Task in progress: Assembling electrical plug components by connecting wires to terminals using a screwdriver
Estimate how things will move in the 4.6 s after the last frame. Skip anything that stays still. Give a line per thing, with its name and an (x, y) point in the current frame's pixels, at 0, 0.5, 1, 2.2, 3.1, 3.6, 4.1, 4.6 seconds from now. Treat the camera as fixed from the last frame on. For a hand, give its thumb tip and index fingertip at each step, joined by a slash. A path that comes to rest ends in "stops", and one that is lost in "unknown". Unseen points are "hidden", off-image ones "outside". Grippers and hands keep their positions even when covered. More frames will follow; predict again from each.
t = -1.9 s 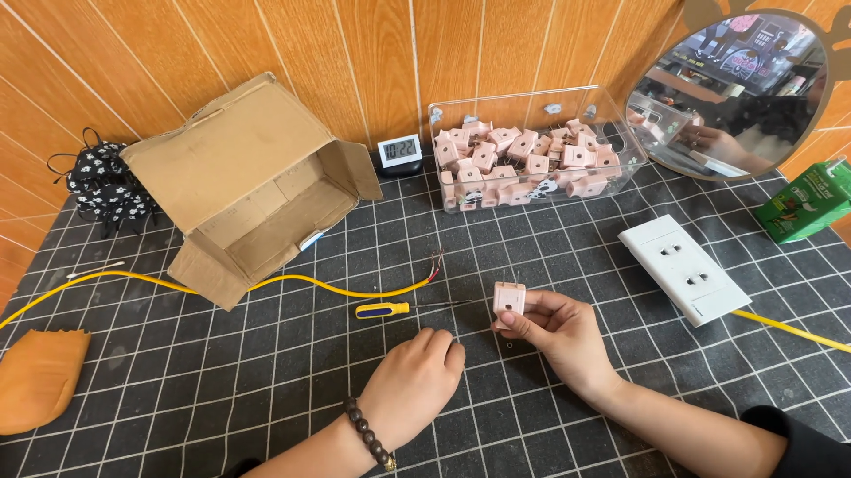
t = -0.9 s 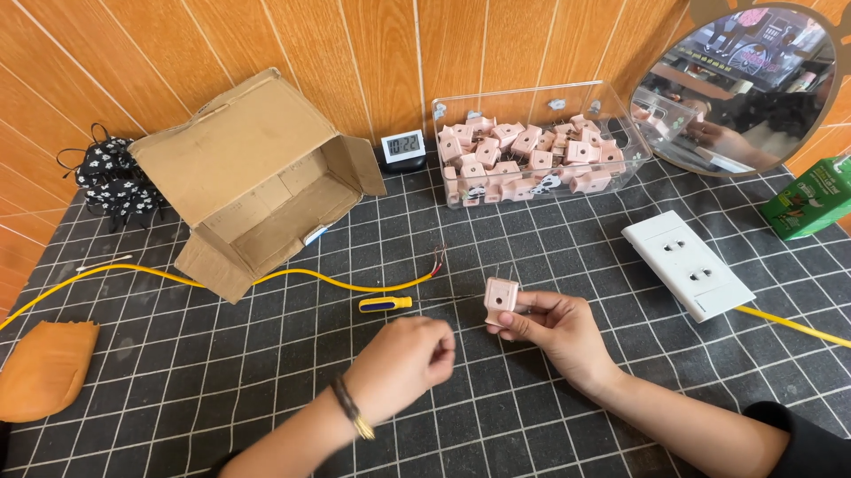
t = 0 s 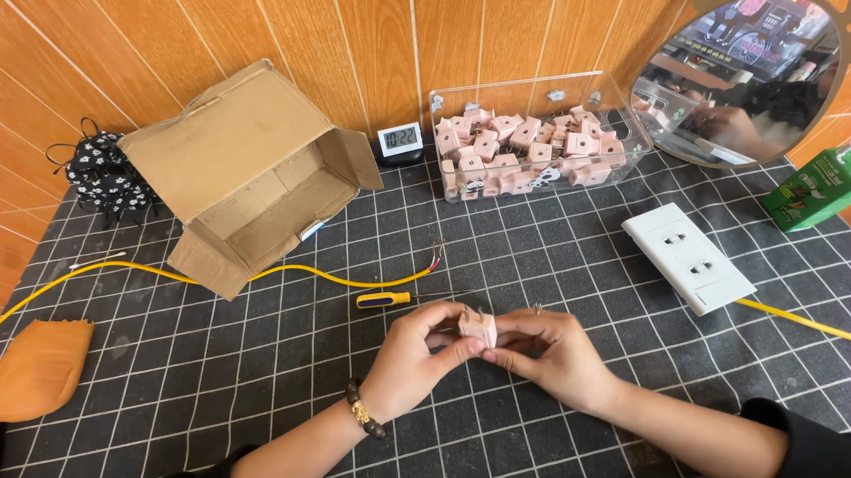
pink electrical plug: (477, 328) (461, 316) (489, 355) (511, 293) (507, 296) (507, 296) (503, 299) (502, 301)
yellow and blue screwdriver: (404, 297) (404, 297) (404, 297) (411, 264) (436, 315) (461, 334) (451, 330) (442, 329)
left hand: (480, 345)/(477, 316) (463, 328)/(462, 308) (491, 367)/(486, 338) (402, 283)/(415, 258) (438, 313)/(432, 317) (470, 353)/(462, 345) (454, 347)/(452, 326) (460, 341)/(439, 321)
right hand: (488, 363)/(478, 326) (509, 342)/(506, 332) (497, 342)/(486, 351) (512, 307)/(507, 290) (507, 316)/(509, 298) (504, 320)/(511, 305) (503, 320)/(507, 305) (501, 321)/(504, 307)

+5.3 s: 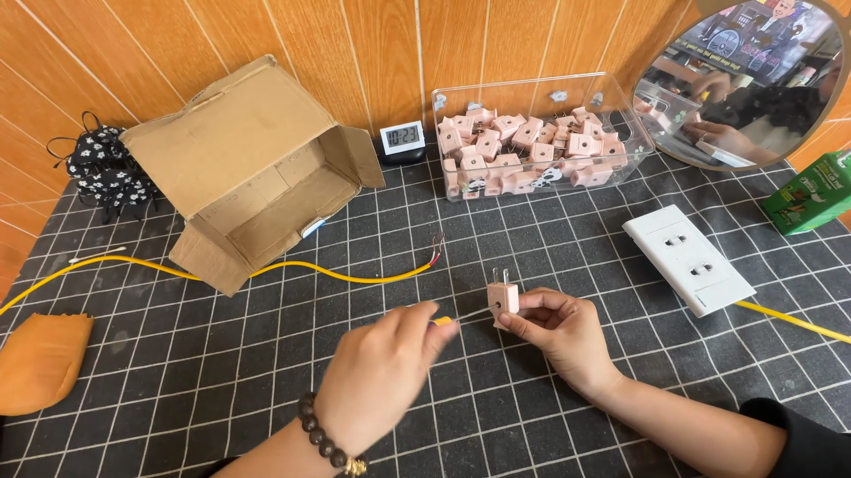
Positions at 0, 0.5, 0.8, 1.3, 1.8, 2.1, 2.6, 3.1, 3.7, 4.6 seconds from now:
pink electrical plug: (503, 301) (504, 298) (505, 296) (508, 292) (484, 336) (345, 222) (259, 145) (265, 143) (326, 168) (328, 158)
yellow and blue screwdriver: (443, 323) (442, 324) (448, 325) (450, 314) (433, 318) (423, 320) stops
left hand: (455, 335)/(436, 327) (451, 332)/(434, 321) (463, 341)/(449, 310) (444, 320)/(447, 322) (475, 347)/(475, 318) (343, 230)/(344, 222) (235, 130)/(245, 119) (249, 133)/(250, 110) (326, 175)/(320, 167) (287, 195)/(287, 165)
right hand: (503, 322)/(503, 309) (507, 317)/(507, 303) (510, 312)/(511, 299) (512, 307)/(511, 297) (491, 354)/(486, 328) (495, 341)/(487, 311) (494, 342)/(486, 326) (494, 339)/(485, 330) (492, 338)/(484, 332) unknown

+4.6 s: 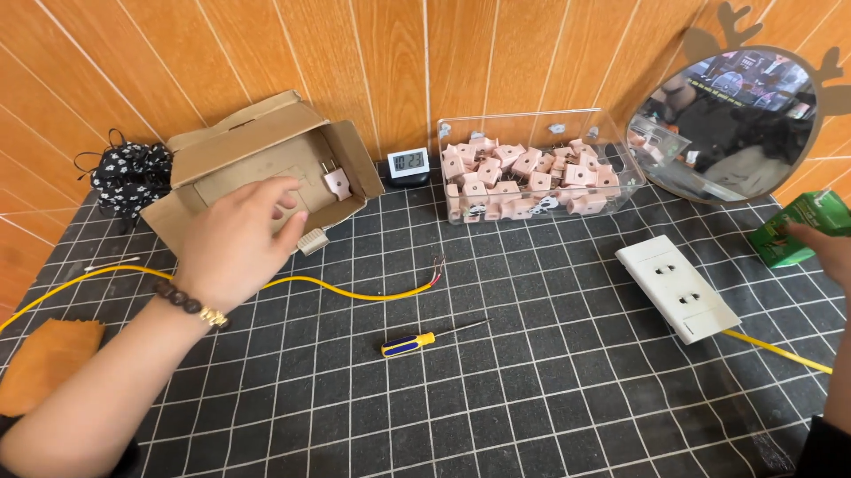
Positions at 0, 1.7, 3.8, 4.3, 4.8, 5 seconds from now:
yellow and blue screwdriver: (424, 340) (424, 340) (419, 330) (419, 328) (401, 308) (389, 291)
green drink carton: hidden hidden hidden (829, 226) (793, 227) (793, 227)
left hand: (299, 216)/(300, 187) (454, 178)/(468, 176) (412, 349)/(411, 329) (414, 346)/(411, 327) (398, 319)/(396, 311) (391, 306)/(389, 296)

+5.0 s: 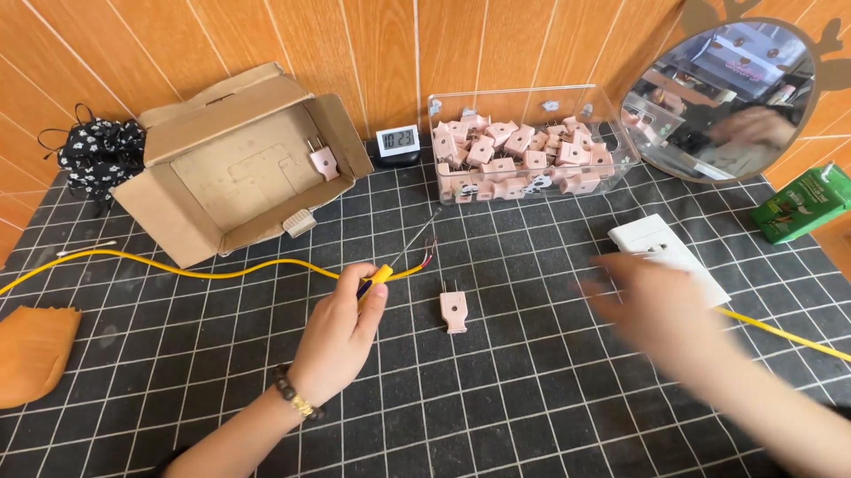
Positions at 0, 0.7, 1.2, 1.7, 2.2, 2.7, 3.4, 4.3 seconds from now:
yellow and blue screwdriver: (380, 275) (420, 290) (420, 308) (417, 318) (416, 320) (422, 307) (411, 312) (415, 303)
pink electrical plug: (453, 309) (487, 302) (504, 276) (503, 283) (502, 288) (510, 281) (502, 293) (500, 290)
left hand: (383, 290)/(380, 280) (425, 305)/(431, 290) (416, 312)/(426, 288) (409, 318)/(436, 301) (422, 318)/(435, 302) (419, 317)/(434, 292) (394, 300)/(415, 305) (411, 307)/(419, 279)
right hand: (584, 290)/(604, 266) (485, 302)/(491, 270) (503, 296)/(491, 262) (500, 303)/(487, 265) (513, 283)/(490, 274) (514, 281)/(502, 258) (507, 300)/(495, 269) (502, 293)/(495, 268)

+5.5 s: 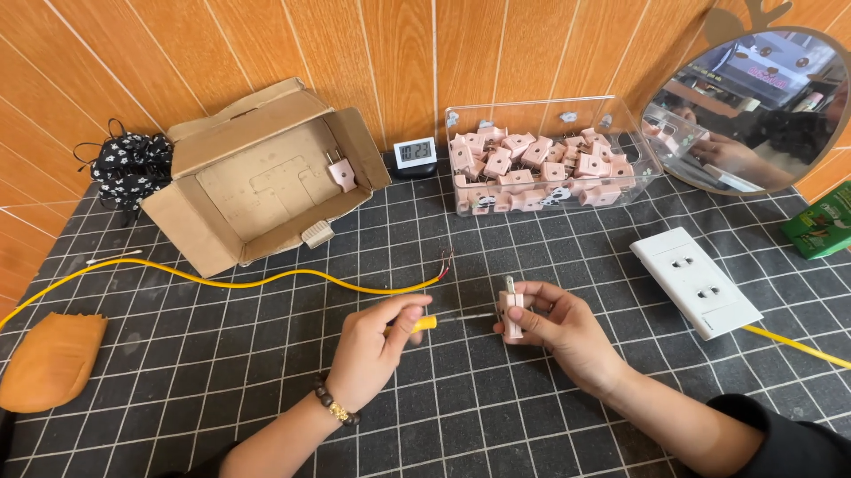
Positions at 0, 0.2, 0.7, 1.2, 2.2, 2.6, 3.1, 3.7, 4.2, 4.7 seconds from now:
pink electrical plug: (512, 315) (515, 310) (513, 316) (515, 315) (514, 294) (510, 302) (510, 303) (511, 303) (513, 307) (513, 310)
left hand: (418, 314)/(431, 303) (430, 327)/(436, 296) (418, 313)/(431, 308) (428, 323)/(435, 304) (430, 329)/(431, 305) (432, 332)/(441, 314) (437, 339)/(448, 320) (425, 325)/(437, 307) (419, 315)/(430, 305) (424, 318)/(430, 304)
right hand: (514, 311)/(508, 290) (516, 308)/(511, 289) (514, 310)/(512, 291) (514, 310)/(519, 293) (529, 294)/(506, 275) (528, 300)/(498, 275) (521, 308)/(502, 279) (519, 307)/(504, 279) (516, 313)/(503, 285) (515, 313)/(504, 287)

